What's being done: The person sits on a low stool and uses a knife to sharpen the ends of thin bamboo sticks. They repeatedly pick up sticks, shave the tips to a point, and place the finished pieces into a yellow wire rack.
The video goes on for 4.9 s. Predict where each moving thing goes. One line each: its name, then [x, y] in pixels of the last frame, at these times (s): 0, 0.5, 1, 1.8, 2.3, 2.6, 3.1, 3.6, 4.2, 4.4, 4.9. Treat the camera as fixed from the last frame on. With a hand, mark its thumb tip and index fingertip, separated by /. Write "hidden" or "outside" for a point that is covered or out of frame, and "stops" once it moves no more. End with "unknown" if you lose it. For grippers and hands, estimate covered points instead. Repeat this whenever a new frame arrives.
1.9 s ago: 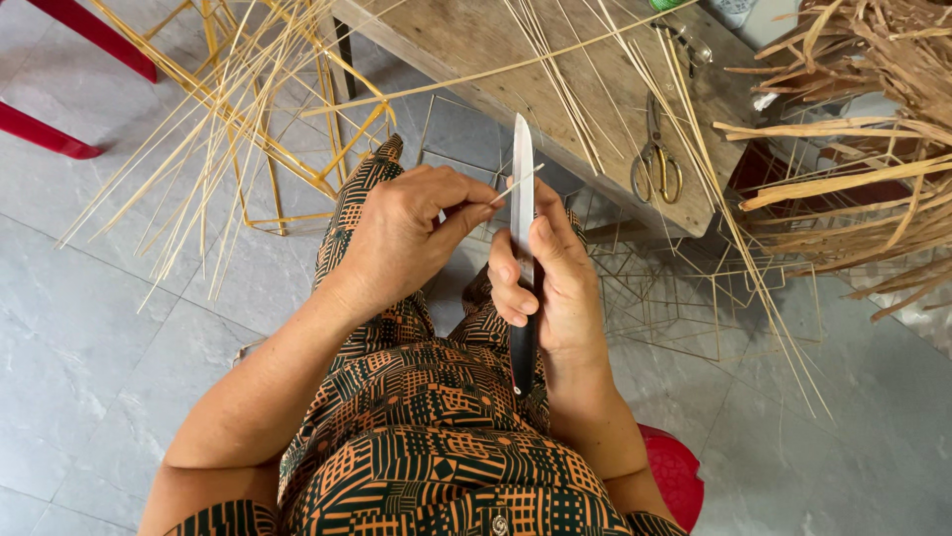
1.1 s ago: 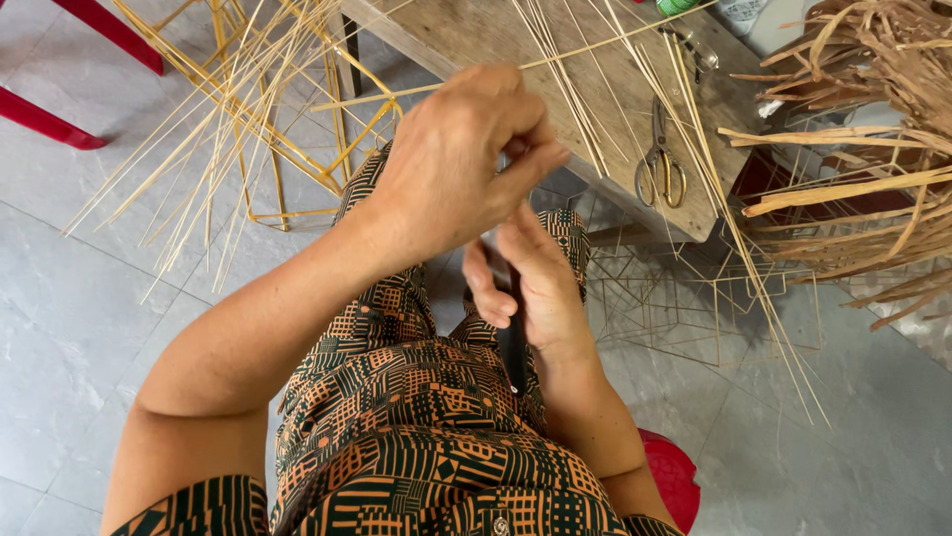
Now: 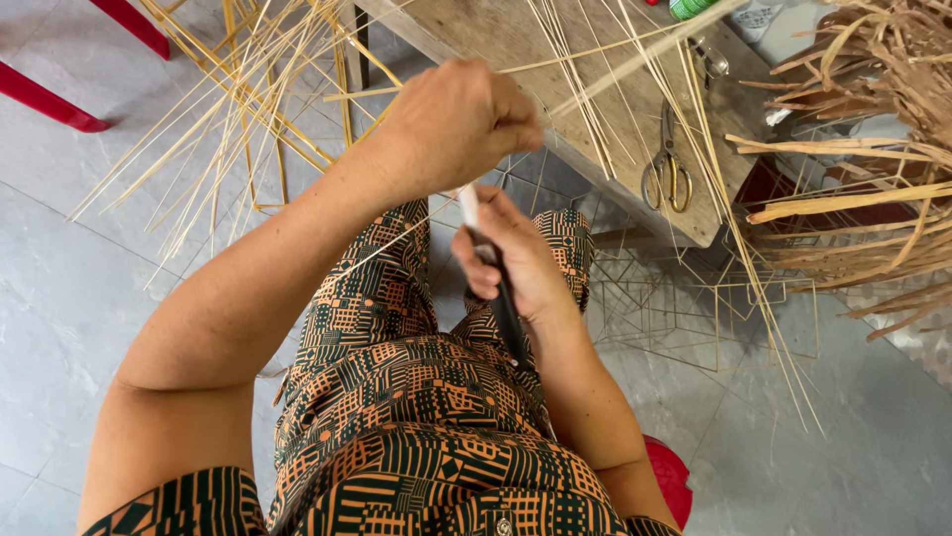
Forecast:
black-handled knife: [485, 250] [450, 278] [474, 300] [507, 336] [621, 377] [613, 402] [613, 408] [657, 425] [621, 332] [597, 310] [552, 273]
thin bamboo strip: [547, 119] [470, 65] [424, 78] [293, 138] hidden hidden hidden hidden hidden hidden hidden
long thin bamboo strip: [528, 67] [528, 67] [528, 67] [528, 67] [528, 67] [528, 67] [528, 67] [528, 67] [603, 105] [649, 92] [438, 203]
left hand: [531, 137]/[524, 134] [493, 18]/[494, 20] [477, 76]/[478, 77] [482, 227]/[479, 227] [500, 264]/[493, 263] unknown
right hand: [485, 205]/[464, 197] [440, 245]/[426, 238] [457, 264]/[447, 264] [509, 304]/[497, 297] [656, 362]/[635, 339] [623, 376]/[624, 366] [625, 385]/[620, 373] [699, 411]/[676, 379] [648, 317]/[617, 293] [622, 290]/[590, 270] [570, 244]/[536, 229]

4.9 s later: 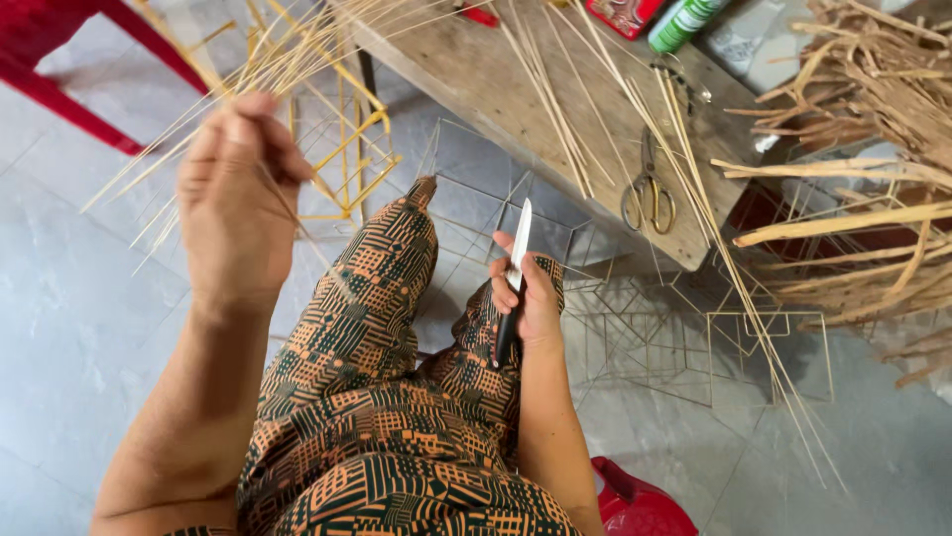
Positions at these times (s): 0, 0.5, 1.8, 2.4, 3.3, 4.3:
black-handled knife: [512, 283] [466, 278] [376, 311] [379, 309] [387, 300] [376, 293]
long thin bamboo strip: [271, 182] [68, 353] hidden hidden hidden hidden
left hand: [248, 112]/[273, 105] [297, 264]/[315, 249] [336, 290]/[356, 219] [339, 283]/[356, 223] [352, 280]/[372, 229] [355, 260]/[359, 226]
right hand: [529, 253]/[499, 236] [472, 261]/[451, 226] [390, 288]/[383, 223] [397, 291]/[387, 228] [412, 280]/[394, 239] [392, 263]/[380, 232]

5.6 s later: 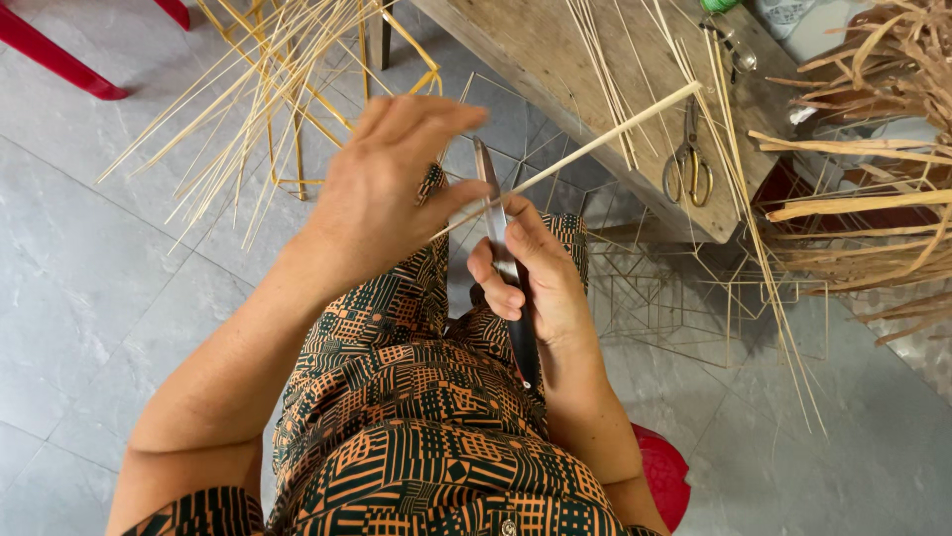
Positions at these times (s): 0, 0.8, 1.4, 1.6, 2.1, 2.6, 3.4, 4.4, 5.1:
black-handled knife: [506, 262] [444, 282] [510, 237] [511, 234] [506, 234] [517, 230] [536, 219] [534, 220] [519, 224]
long thin bamboo strip: [483, 210] [498, 142] [548, 129] [549, 131] [551, 123] [564, 128] [580, 118] [587, 103] [559, 92]
left hand: [481, 190]/[472, 139] [561, 25]/[563, 14] [470, 198]/[473, 190] [469, 200]/[479, 191] [484, 198]/[481, 192] [491, 199]/[493, 192] [482, 208]/[496, 196] [478, 205]/[491, 196] [476, 210]/[483, 196]
right hand: [518, 220]/[491, 202] [435, 248]/[425, 242] [519, 192]/[492, 184] [526, 193]/[497, 185] [524, 193]/[502, 188] [534, 189]/[513, 186] [557, 178]/[535, 176] [549, 177]/[528, 176] [533, 183]/[514, 182]

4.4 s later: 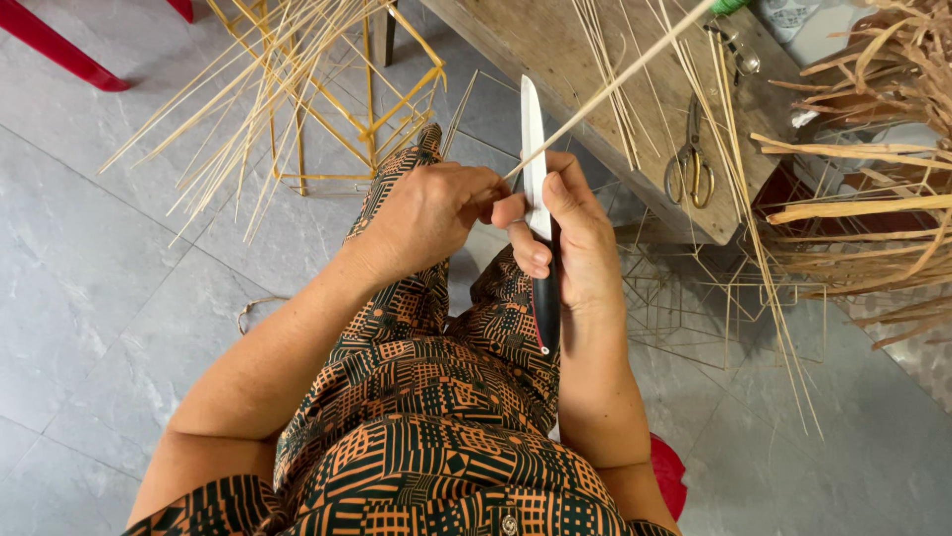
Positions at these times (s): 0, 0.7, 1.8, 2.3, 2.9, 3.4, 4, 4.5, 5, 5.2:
black-handled knife: [538, 217] [523, 221] [511, 233] [507, 235] [483, 247] [449, 284] [465, 274] [471, 266] [482, 221] [477, 224]
long thin bamboo strip: [595, 100] [567, 87] [575, 76] [555, 69] [510, 59] [471, 42] outside [117, 18] [155, 62] [85, 65]
left hand: [482, 201]/[496, 193] [480, 206]/[487, 192] [483, 198]/[479, 199] [479, 207]/[481, 197] [447, 159]/[434, 125] [473, 105]/[477, 112] outside [157, 115]/[159, 96] [160, 184]/[153, 165] [144, 199]/[138, 179]
right hand: [555, 174]/[534, 172] [538, 180]/[519, 179] [523, 187]/[503, 183] [519, 188]/[497, 183] [484, 200]/[471, 196] [435, 241]/[428, 240] [457, 238]/[446, 234] [464, 228]/[454, 227] [480, 178]/[463, 173] [473, 181]/[454, 178]

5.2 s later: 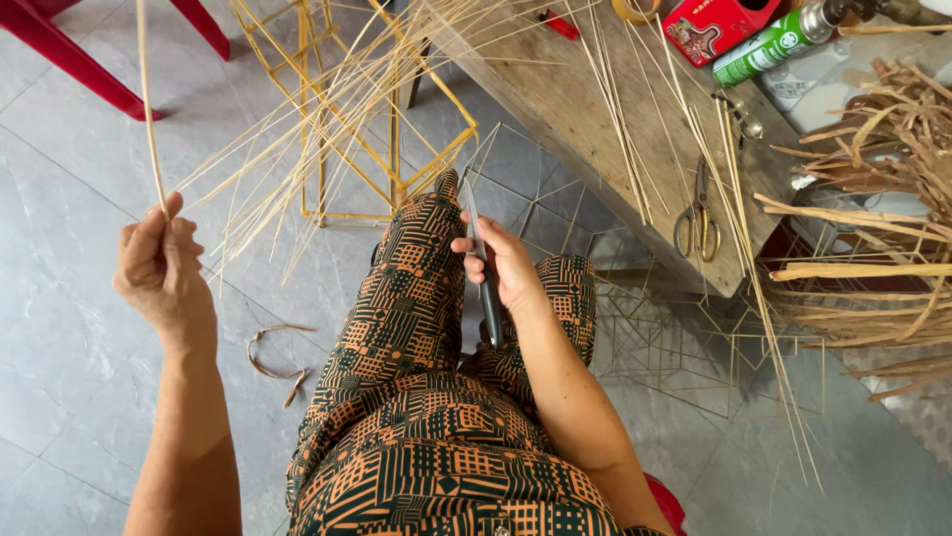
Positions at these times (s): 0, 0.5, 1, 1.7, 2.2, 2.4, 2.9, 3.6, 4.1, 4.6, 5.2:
black-handled knife: [483, 259] [490, 276] [537, 261] [543, 301] [539, 312] [538, 311] [537, 312] [537, 305] [543, 300] stops
long thin bamboo strip: [147, 97] [269, 221] [304, 310] [373, 340] [366, 348] [365, 348] [356, 344] [389, 288] [391, 288] [444, 270] [489, 243]
left hand: [180, 218]/[177, 199] [361, 247]/[362, 228] [454, 310]/[471, 299] [500, 270]/[518, 229] [505, 272]/[522, 237] [505, 268]/[524, 234] [503, 266]/[525, 229] [504, 255]/[523, 223] [510, 250]/[525, 222] [508, 254]/[514, 231] [494, 255]/[505, 243]
right hand: [483, 219]/[464, 215] [481, 257]/[459, 235] [522, 244]/[510, 244] [571, 282]/[546, 223] [564, 293]/[543, 236] [564, 295]/[541, 235] [561, 296]/[543, 236] [561, 292]/[543, 232] [565, 278]/[547, 217] [567, 275]/[547, 219] [563, 265]/[533, 218]

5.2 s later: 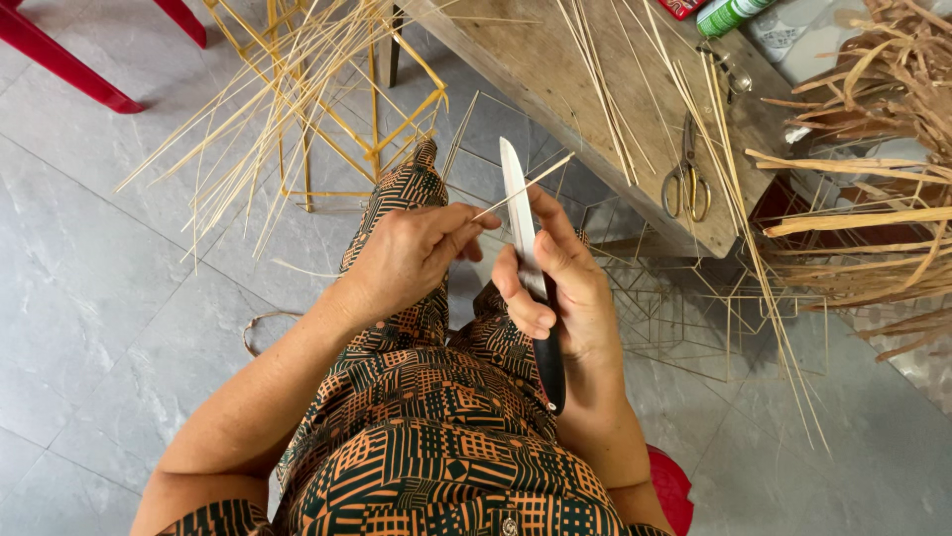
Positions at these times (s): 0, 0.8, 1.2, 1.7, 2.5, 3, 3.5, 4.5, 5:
black-handled knife: [533, 275] [534, 264] [520, 267] [537, 258] [519, 256] [533, 245] [518, 248] [500, 273] [471, 291]
long thin bamboo strip: [473, 219] [495, 196] [546, 165] [592, 135] [575, 112] [585, 103] [573, 91] [496, 85] [457, 97]
left hand: [478, 230]/[490, 218] [466, 227]/[483, 211] [467, 226]/[475, 220] [467, 224]/[481, 220] [481, 210]/[489, 202] [468, 230]/[487, 214] [466, 224]/[488, 214] [468, 172]/[470, 138] [461, 112]/[470, 126]
right hand: [547, 236]/[516, 190] [549, 226]/[521, 187] [534, 227]/[507, 189] [549, 220]/[525, 185] [533, 214]/[510, 178] [545, 203]/[521, 168] [533, 204]/[507, 171] [493, 218]/[477, 189] [460, 252]/[442, 233]

